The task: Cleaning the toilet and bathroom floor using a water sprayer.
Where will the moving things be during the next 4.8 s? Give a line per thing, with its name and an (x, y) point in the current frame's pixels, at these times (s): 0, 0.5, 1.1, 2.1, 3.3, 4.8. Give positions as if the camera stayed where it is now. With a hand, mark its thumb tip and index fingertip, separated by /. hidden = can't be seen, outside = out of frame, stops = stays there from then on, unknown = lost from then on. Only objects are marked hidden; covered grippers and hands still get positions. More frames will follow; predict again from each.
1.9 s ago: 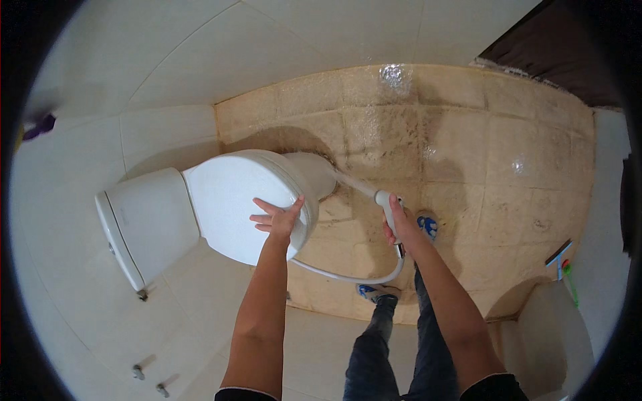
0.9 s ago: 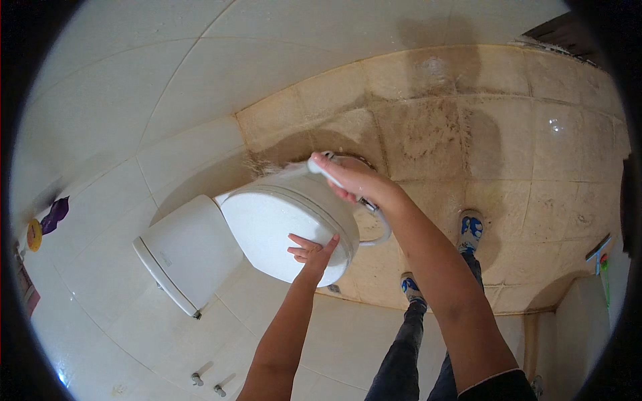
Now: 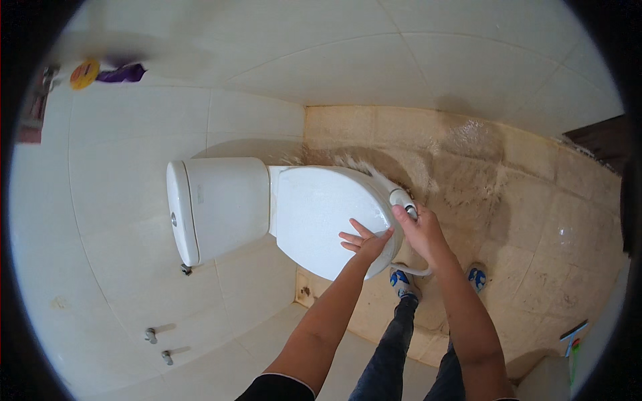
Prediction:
white handheld bidet sprayer: (403, 203) (279, 274) (184, 267) (63, 332) outside (214, 357)
left hand: (382, 234)/(341, 228) (358, 249)/(356, 232) (329, 351)/(330, 346) (339, 363)/(343, 357) (359, 394)/(363, 388) outside/(375, 399)
right hand: (384, 215)/(389, 216) (274, 286)/(285, 264) (178, 281)/(195, 264) (64, 357)/(72, 320) outside/(155, 399) (211, 360)/(223, 357)

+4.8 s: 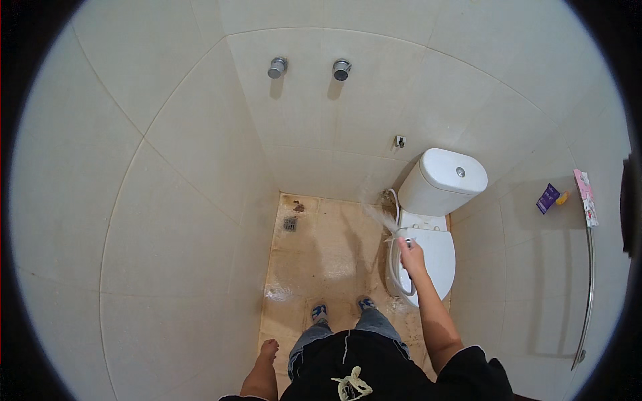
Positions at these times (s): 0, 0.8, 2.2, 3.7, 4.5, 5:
white handheld bidet sprayer: (406, 240) (418, 234) (398, 344) (446, 355) (443, 287) (434, 275)
left hand: (277, 341)/(276, 339) (327, 262)/(322, 260) outside (411, 383)/(411, 382) (413, 386)/(411, 384) (414, 389)/(411, 387)
right hand: (404, 237)/(404, 247) (425, 254)/(407, 234) (402, 353)/(397, 340) (467, 359)/(433, 349) (447, 301)/(434, 297) (435, 285)/(429, 287)

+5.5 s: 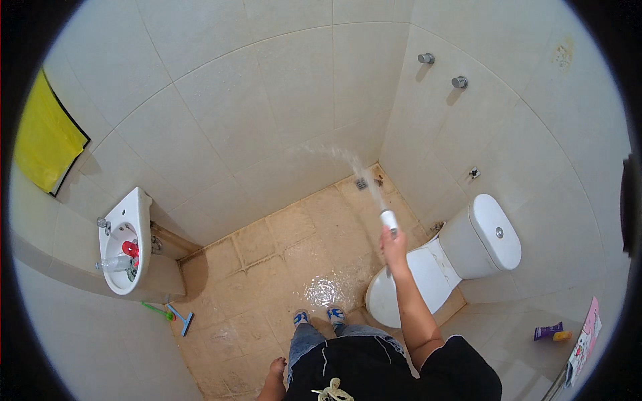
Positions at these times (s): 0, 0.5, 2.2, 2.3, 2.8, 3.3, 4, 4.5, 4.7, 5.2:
white handheld bidet sprayer: (389, 223) (370, 237) (350, 225) (312, 280) (295, 268) (293, 258) (336, 236) (324, 207) (286, 250) (271, 266)
left hand: (284, 359)/(284, 358) (287, 359)/(287, 358) (300, 358)/(298, 357) (301, 361)/(299, 360) (303, 366)/(303, 366) (298, 358)/(297, 357) (298, 352)/(294, 349) (299, 355)/(296, 353) (297, 355)/(293, 353) (278, 344)/(278, 342)
right hand: (381, 229)/(381, 231) (362, 246)/(366, 242) (352, 243)/(348, 239) (319, 287)/(318, 277) (297, 277)/(302, 268) (299, 276)/(297, 261) (363, 249)/(331, 246) (333, 225)/(317, 220) (293, 258)/(294, 253) (278, 274)/(279, 267)

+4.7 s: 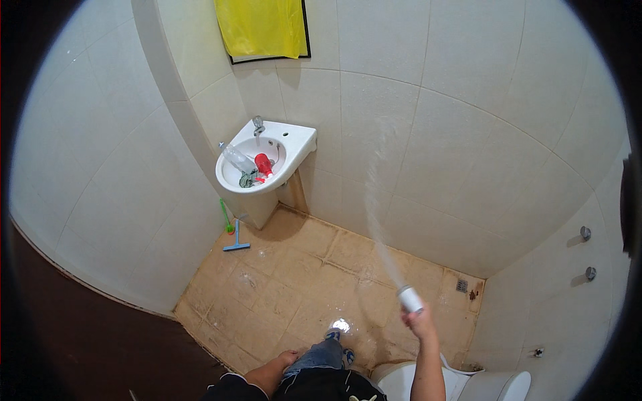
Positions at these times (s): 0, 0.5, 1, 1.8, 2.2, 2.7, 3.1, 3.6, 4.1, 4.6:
white handheld bidet sprayer: (411, 301) (389, 301) (413, 291) (438, 293) (438, 300) (414, 321) (410, 315) (357, 333) (349, 353) (373, 343)
left hand: (299, 357)/(297, 353) (298, 338)/(297, 336) (308, 375)/(306, 372) outside/(320, 400) unknown
right hand: (415, 313)/(410, 306) (393, 313)/(389, 305) (419, 310)/(404, 297) (437, 316)/(424, 297) (434, 326)/(423, 303) (412, 346)/(405, 323) (400, 336)/(398, 322) (354, 341)/(357, 331) (350, 363)/(353, 353) (375, 364)/(368, 346)

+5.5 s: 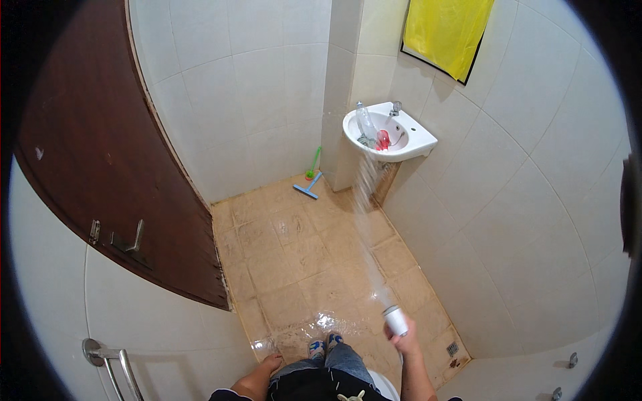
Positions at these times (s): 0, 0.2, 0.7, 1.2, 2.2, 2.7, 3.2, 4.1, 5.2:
white handheld bidet sprayer: (396, 321) (420, 314) (434, 311) (357, 313) (378, 296) (374, 293) (396, 287) (404, 283) (361, 280)
right hand: (396, 340)/(392, 323) (413, 336)/(409, 318) (426, 330)/(418, 313) (368, 324)/(353, 320) (378, 303)/(379, 301) (367, 305)/(366, 301) (413, 288)/(388, 296) (419, 287)/(393, 293) (354, 288)/(356, 296)

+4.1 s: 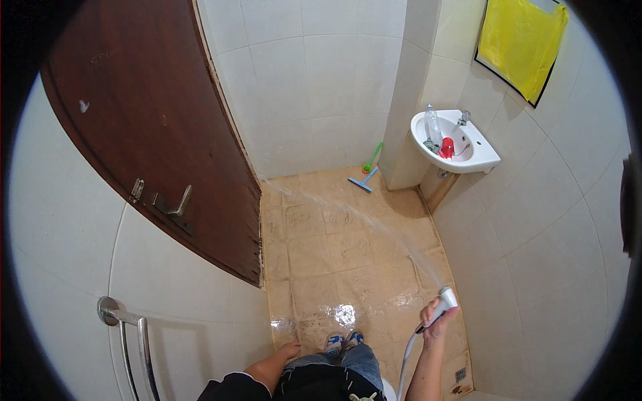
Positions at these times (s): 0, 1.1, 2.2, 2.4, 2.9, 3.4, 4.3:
white handheld bidet sprayer: (445, 301) (404, 289) (377, 293) (339, 315) (392, 302) (428, 287) (477, 317)
left hand: (299, 350)/(300, 346) (295, 351)/(297, 347) (290, 353)/(293, 350) (290, 353)/(292, 348) (291, 351)/(294, 347) (291, 350)/(293, 344) (307, 340)/(311, 334)
right hand: (458, 308)/(432, 308) (395, 295)/(394, 303) (368, 297)/(374, 302) (338, 319)/(344, 320) (381, 307)/(388, 312) (414, 292)/(421, 294) (468, 313)/(468, 323)

